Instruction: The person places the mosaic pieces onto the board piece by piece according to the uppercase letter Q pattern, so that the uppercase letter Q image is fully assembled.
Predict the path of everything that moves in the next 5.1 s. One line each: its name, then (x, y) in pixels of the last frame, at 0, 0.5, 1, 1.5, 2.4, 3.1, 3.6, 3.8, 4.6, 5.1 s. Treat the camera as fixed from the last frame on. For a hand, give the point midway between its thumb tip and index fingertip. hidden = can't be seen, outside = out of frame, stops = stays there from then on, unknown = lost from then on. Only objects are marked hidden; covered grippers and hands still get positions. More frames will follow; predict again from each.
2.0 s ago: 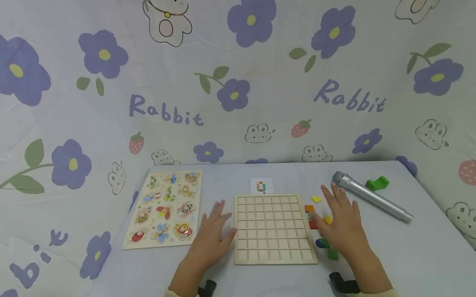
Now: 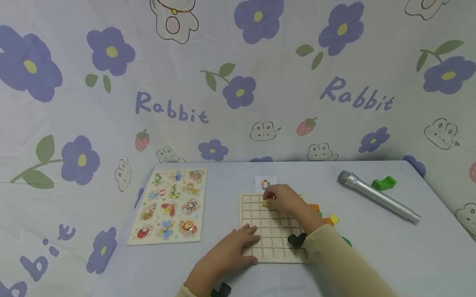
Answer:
red square mosaic piece: (330, 231) (330, 231) (330, 231) (330, 231) (329, 231) (330, 232) (288, 200) (275, 202) (273, 204) (272, 205)
right hand: (267, 195) (265, 199) (269, 194) (323, 214) (326, 227) (324, 226) (289, 195) (277, 194) (274, 199) (315, 189)

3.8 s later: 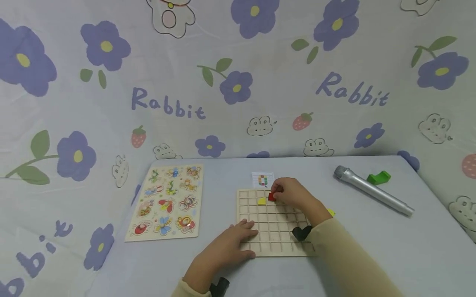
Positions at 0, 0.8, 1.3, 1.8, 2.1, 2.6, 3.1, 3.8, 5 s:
yellow quarter-circle mosaic piece: (332, 212) (332, 212) (332, 212) (329, 212) (330, 211) (304, 200) (278, 199) stops
right hand: (274, 190) (272, 194) (312, 184) (324, 207) (325, 208) (303, 193) (282, 192) (280, 195) (319, 210)

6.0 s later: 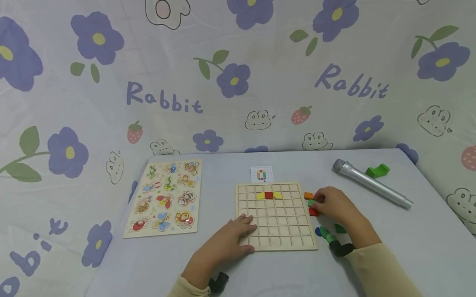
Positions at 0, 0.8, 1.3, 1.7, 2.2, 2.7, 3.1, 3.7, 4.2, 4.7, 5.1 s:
green square mosaic piece: (312, 203) (286, 198) (279, 202) stops
green square mosaic piece: (332, 239) (332, 239) (332, 239) (332, 239) (332, 239) (332, 239) (332, 241) (305, 216) (279, 208) stops
right hand: (310, 199) (287, 192) (280, 195) (281, 196) (309, 197) (327, 228) (328, 232) (305, 209) (281, 200) (281, 203) (281, 204)

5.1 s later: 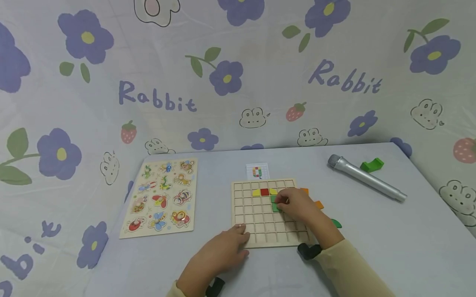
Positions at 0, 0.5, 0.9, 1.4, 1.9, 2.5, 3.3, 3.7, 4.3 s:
orange square mosaic piece: (305, 191) (305, 191) (305, 191) (303, 191) (300, 188) (256, 198) stops
right hand: (277, 201) (290, 189) (304, 185) (301, 188) (297, 183) (260, 191) (260, 194) (283, 185) (314, 200)

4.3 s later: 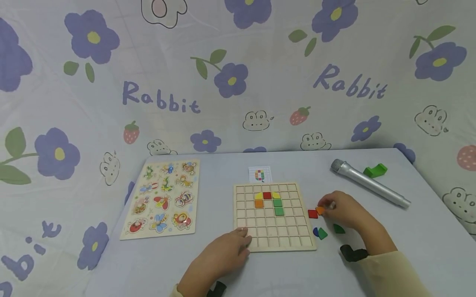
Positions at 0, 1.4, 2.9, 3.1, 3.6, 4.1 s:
orange square mosaic piece: (321, 210) (257, 209) stops
right hand: (317, 205) (260, 202) (264, 205) (269, 202) (316, 202) (332, 222)

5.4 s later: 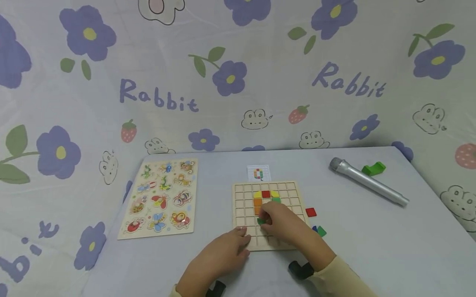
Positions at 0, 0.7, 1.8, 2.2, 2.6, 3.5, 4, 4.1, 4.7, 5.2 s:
red square mosaic piece: (311, 212) (311, 212) (311, 212) (298, 206) (270, 216) stops
green quarter-circle mosaic piece: (321, 232) (321, 232) (321, 232) (321, 232) hidden hidden (321, 230) (321, 229) (322, 221) (282, 212)
right hand: (262, 218) (260, 216) (310, 207) (298, 202) (272, 209) (285, 204) (316, 223) (317, 225) (318, 216) (283, 206)

